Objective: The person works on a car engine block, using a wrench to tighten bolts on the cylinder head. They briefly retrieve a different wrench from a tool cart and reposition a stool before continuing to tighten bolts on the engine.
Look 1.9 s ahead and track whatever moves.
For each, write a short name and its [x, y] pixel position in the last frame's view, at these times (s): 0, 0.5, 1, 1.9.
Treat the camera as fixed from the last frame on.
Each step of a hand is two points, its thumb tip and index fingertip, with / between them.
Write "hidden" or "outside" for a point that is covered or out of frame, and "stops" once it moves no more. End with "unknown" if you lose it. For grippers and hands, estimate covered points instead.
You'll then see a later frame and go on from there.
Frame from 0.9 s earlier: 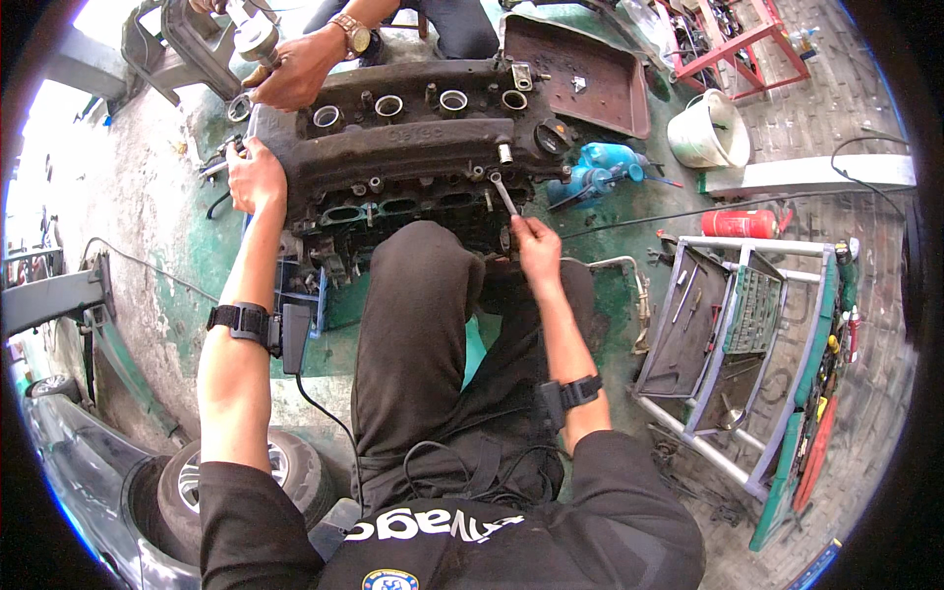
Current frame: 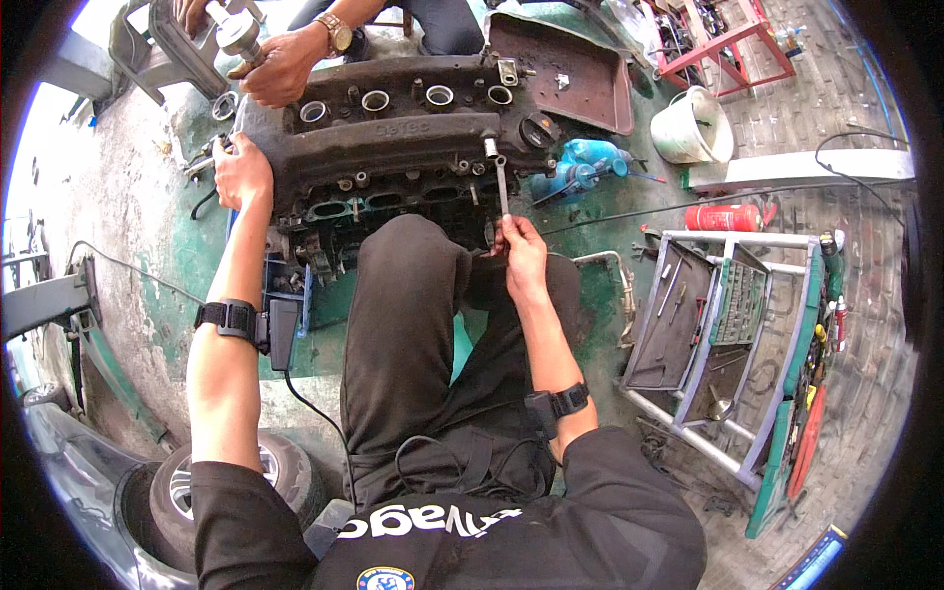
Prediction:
silver combination wrench: [503, 190] [483, 198] [503, 188] [507, 193]
right hand: [506, 215]/[497, 223] [485, 224]/[478, 233] [520, 201]/[525, 207] [531, 208]/[539, 213]

